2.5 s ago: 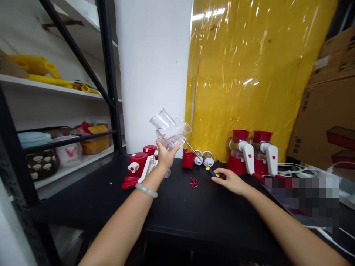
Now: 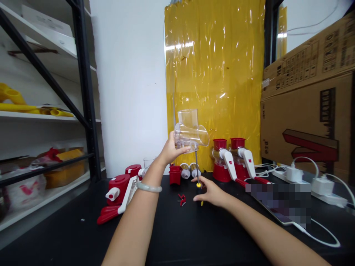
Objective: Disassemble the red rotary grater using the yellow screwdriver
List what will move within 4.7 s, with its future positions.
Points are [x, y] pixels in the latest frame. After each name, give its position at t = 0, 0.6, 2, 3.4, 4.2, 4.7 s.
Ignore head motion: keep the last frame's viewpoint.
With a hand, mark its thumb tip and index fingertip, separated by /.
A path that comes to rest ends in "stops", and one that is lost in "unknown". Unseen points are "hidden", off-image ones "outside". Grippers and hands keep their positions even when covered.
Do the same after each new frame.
yellow and black screwdriver: [198, 182] [198, 182] [198, 173] [195, 176] [199, 172] [198, 167]
clear plastic grater housing: [190, 132] [189, 131] [186, 161] [176, 162] [177, 163] [173, 155]
left hand: [190, 150]/[182, 134] [190, 147]/[181, 134] [193, 173]/[176, 167] [174, 161]/[179, 164] [177, 163]/[180, 165] [173, 161]/[168, 160]
right hand: [193, 202]/[192, 182] [193, 195]/[192, 186] [192, 178]/[189, 175] [189, 183]/[185, 171] [192, 178]/[188, 172] [194, 174]/[197, 178]

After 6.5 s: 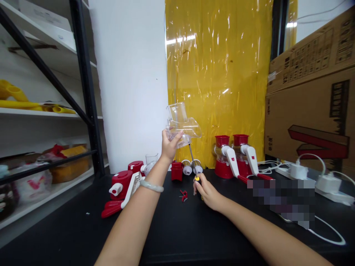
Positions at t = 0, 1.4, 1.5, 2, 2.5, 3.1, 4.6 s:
left hand: [181, 131]/[174, 129] [188, 135]/[177, 129] stops
right hand: [194, 181]/[194, 183] [189, 194]/[190, 182] [191, 193]/[189, 180] [192, 192]/[189, 179] [193, 191]/[189, 177] [191, 192]/[191, 176] [195, 193]/[191, 176]

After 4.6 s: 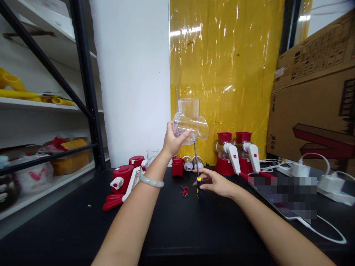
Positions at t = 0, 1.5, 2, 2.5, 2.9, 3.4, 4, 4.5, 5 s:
yellow and black screwdriver: [199, 176] [199, 177] [199, 177] [200, 178] [200, 178] [200, 178] [201, 179] [216, 175] [216, 179]
clear plastic grater housing: [190, 122] [190, 121] [190, 121] [189, 122] [190, 122] [189, 122] [190, 123] [175, 130] [178, 157]
left hand: [191, 131]/[180, 124] [192, 130]/[180, 124] [191, 130]/[180, 124] [191, 130]/[180, 125] [191, 130]/[180, 124] [191, 130]/[179, 124] [191, 130]/[179, 124] [178, 137]/[165, 132] [181, 162]/[170, 158]
right hand: [197, 189]/[192, 172] [198, 191]/[192, 175] [200, 190]/[193, 173] [199, 193]/[195, 176] [197, 195]/[194, 174] [201, 194]/[194, 168] [201, 197]/[191, 181] [216, 182]/[213, 180] [217, 185]/[214, 178]

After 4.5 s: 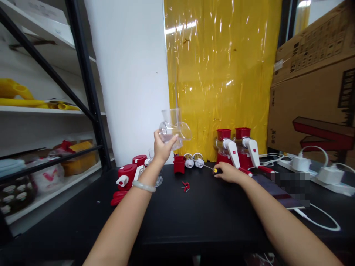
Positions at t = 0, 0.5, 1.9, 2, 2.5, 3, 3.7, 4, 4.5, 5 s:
clear plastic grater housing: [174, 129] [178, 155] [178, 156] [179, 156] [178, 156] [180, 156] [178, 157] [173, 152] [169, 149] [166, 150]
clear plastic base piece: hidden hidden [185, 169] [186, 169] [185, 169] [186, 169] [184, 174] [190, 168] [203, 170] [207, 183]
left hand: [177, 136]/[164, 132] [181, 160]/[171, 156] [181, 161]/[173, 158] [181, 161]/[173, 158] [181, 160]/[173, 159] [181, 159]/[174, 159] [181, 159]/[173, 159] [179, 157]/[167, 155] [174, 159]/[161, 149] [164, 156]/[170, 147]
right hand: [216, 177]/[213, 175] [217, 180]/[215, 174] [188, 174]/[184, 173] [188, 174]/[184, 174] [187, 173]/[186, 174] [186, 174]/[187, 174] [187, 177]/[185, 174] [190, 171]/[189, 170] [201, 164]/[198, 164] [201, 175]/[203, 176]

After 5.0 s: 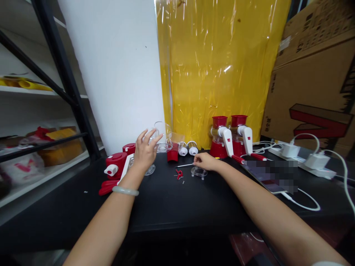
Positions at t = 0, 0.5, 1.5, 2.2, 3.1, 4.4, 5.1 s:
clear plastic grater housing: [157, 138] [155, 131] [177, 126] [167, 130] [150, 147] [157, 151] [157, 151]
clear plastic grater housing: [148, 148] [148, 148] [150, 144] [142, 130] [135, 132] [141, 134] [142, 143]
left hand: [155, 145]/[161, 135] [156, 132]/[163, 119] [150, 136]/[146, 135] [136, 139]/[140, 137] [130, 142]/[135, 140] [137, 141]/[139, 142] unknown
right hand: [194, 163]/[196, 164] [158, 142]/[157, 113] [177, 128]/[187, 126] [163, 135]/[178, 126] [148, 146]/[158, 138] [144, 123]/[143, 123] [144, 132]/[141, 133]

